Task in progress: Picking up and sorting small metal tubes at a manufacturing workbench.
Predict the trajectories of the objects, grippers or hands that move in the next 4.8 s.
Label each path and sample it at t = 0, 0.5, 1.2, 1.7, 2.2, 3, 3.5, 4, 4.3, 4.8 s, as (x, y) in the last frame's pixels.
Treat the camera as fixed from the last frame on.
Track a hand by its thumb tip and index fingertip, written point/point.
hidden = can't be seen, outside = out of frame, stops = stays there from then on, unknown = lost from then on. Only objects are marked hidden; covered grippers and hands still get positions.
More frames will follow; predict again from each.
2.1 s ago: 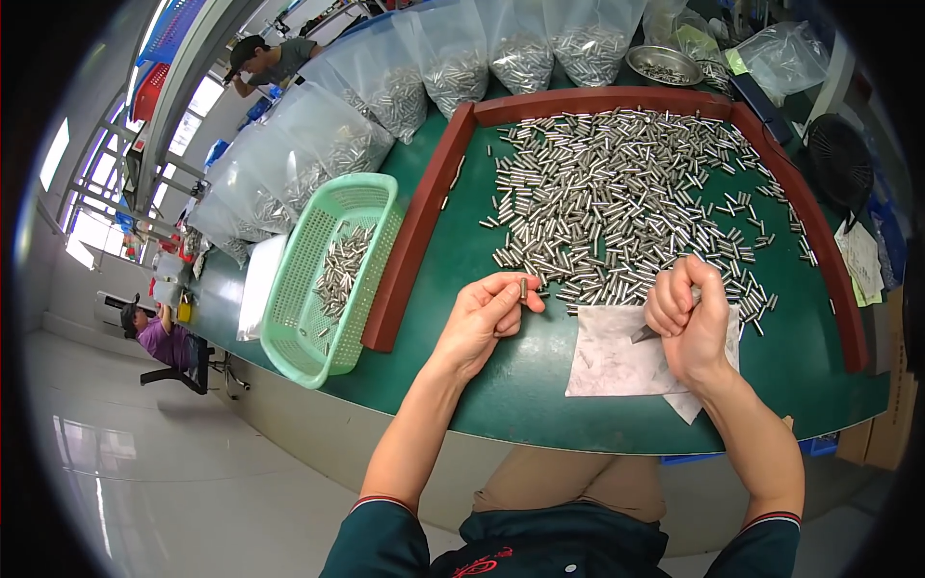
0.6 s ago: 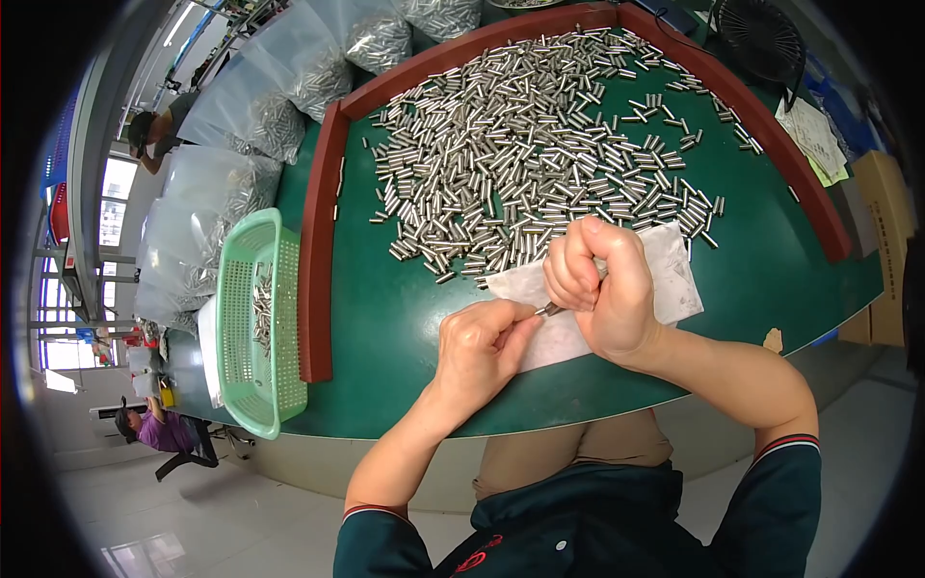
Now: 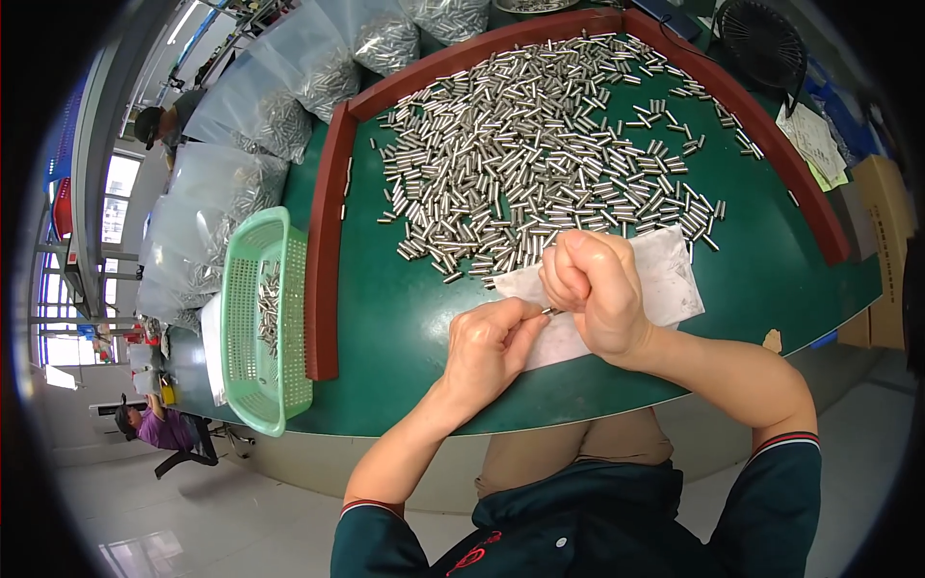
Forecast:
small metal tube: (543, 312) (475, 285) hidden hidden hidden hidden hidden hidden hidden hidden
small metal tube: hidden hidden hidden (463, 276) (469, 275) (495, 286) (546, 316) stops
left hand: (536, 319)/(531, 315) (462, 281)/(483, 264) (459, 279)/(451, 275) (456, 283)/(461, 273) (458, 277)/(475, 273) (492, 293)/(492, 289) (543, 324)/(531, 319) stops
right hand: (569, 237)/(586, 292) (581, 233)/(598, 288) (584, 219)/(599, 276) (587, 214)/(600, 273) (586, 216)/(598, 271) (586, 217)/(599, 273) (599, 221)/(605, 284) (594, 227)/(600, 289) (591, 231)/(596, 291) (587, 235)/(595, 295)

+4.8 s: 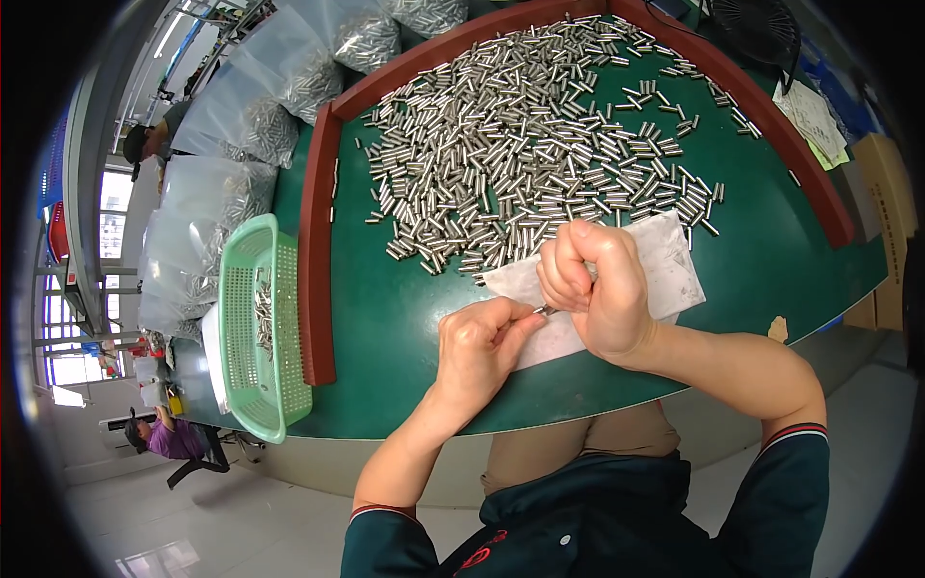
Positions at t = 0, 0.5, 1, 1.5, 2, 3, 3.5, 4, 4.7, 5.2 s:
small metal tube: (538, 311) (462, 282) hidden hidden hidden hidden hidden hidden hidden hidden
small metal tube: hidden hidden hidden (440, 265) (445, 277) (440, 271) (419, 265) (416, 261) hidden hidden
left hand: (534, 322)/(522, 320) (453, 282)/(458, 282) (439, 267)/(416, 281) (434, 277)/(426, 271) (442, 283)/(440, 273) (438, 279)/(439, 270) (420, 273)/(430, 269) (402, 263)/(424, 257) (337, 259)/(371, 280) (394, 264)/(391, 247)

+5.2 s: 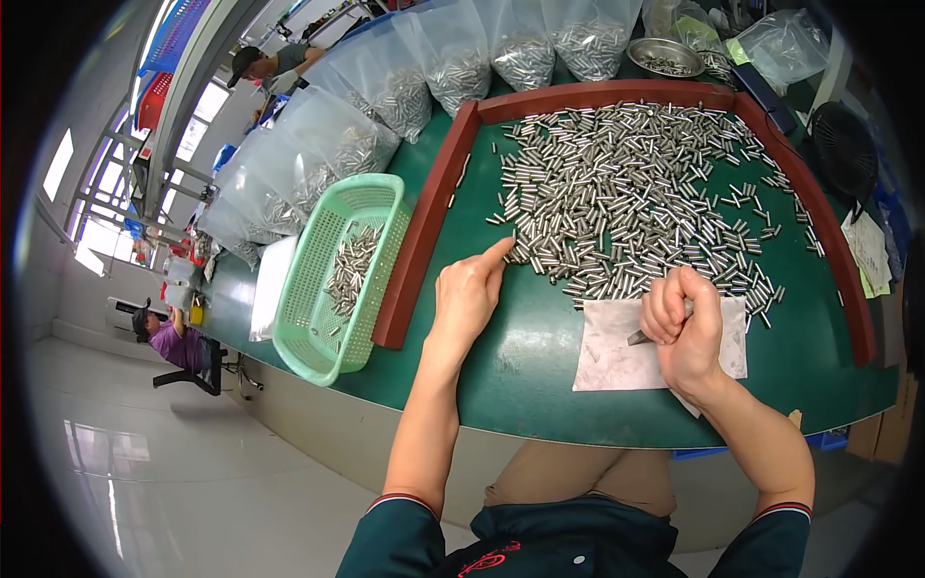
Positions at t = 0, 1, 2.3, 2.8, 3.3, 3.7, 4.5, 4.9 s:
small metal tube: hidden (548, 281) (605, 344) (606, 345) (606, 345) (606, 346) (608, 345) (579, 315)
left hand: (498, 268)/(500, 252) (546, 290)/(545, 280) (601, 354)/(596, 341) (601, 355)/(596, 341) (600, 354)/(595, 343) (601, 355)/(596, 343) (602, 352)/(599, 341) (588, 329)/(587, 324)

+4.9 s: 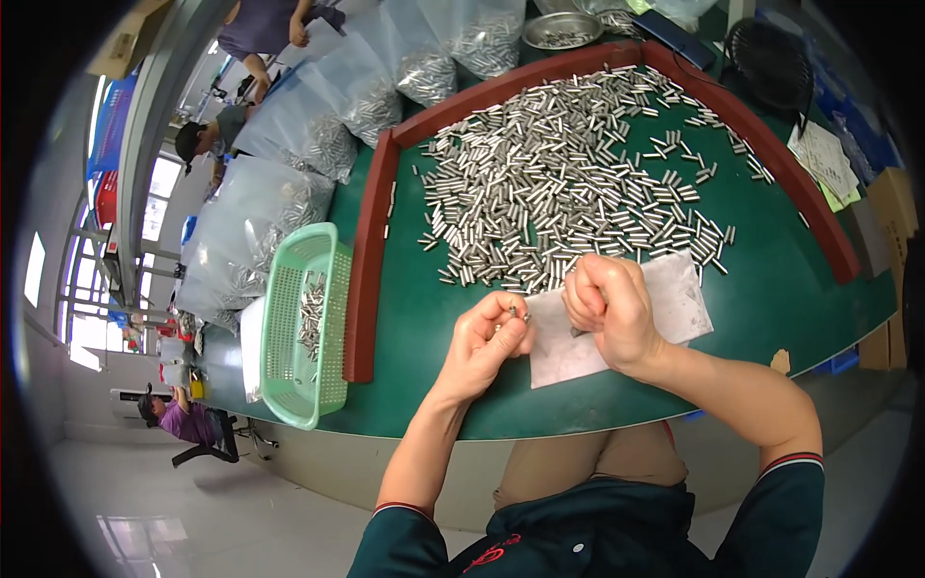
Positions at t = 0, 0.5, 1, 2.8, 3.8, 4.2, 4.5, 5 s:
left hand: (524, 323)/(524, 319) (520, 314)/(518, 307) (496, 298)/(518, 301) (267, 311)/(263, 302) (441, 293)/(436, 289) (444, 290)/(441, 285) (476, 296)/(475, 286) (485, 296)/(492, 286)

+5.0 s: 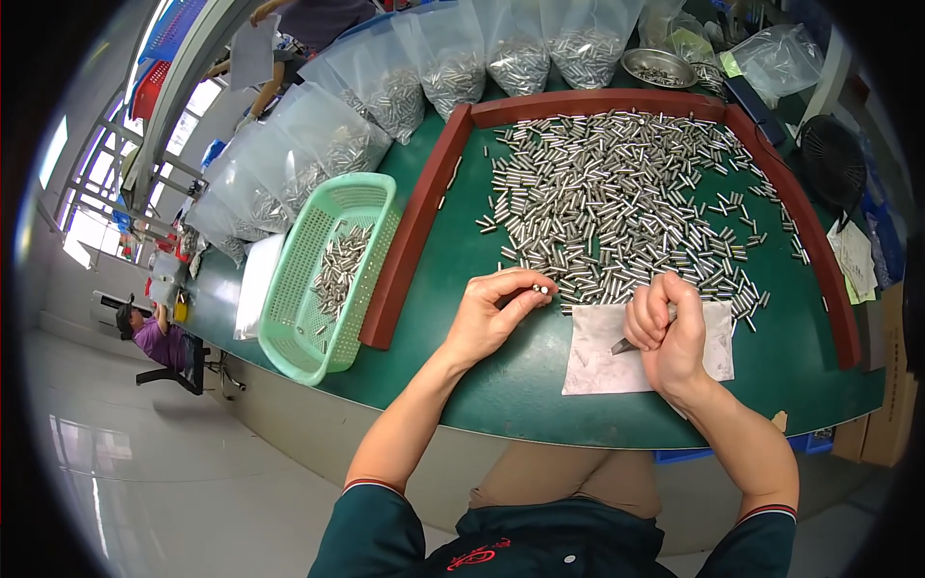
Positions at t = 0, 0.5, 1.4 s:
small metal tube: (542, 289) (591, 342) (590, 354)
left hand: (538, 296)/(546, 288) (579, 346)/(588, 336) (587, 360)/(589, 352)
right hand: (663, 274)/(663, 322) (662, 277)/(657, 329) (668, 292)/(656, 341)

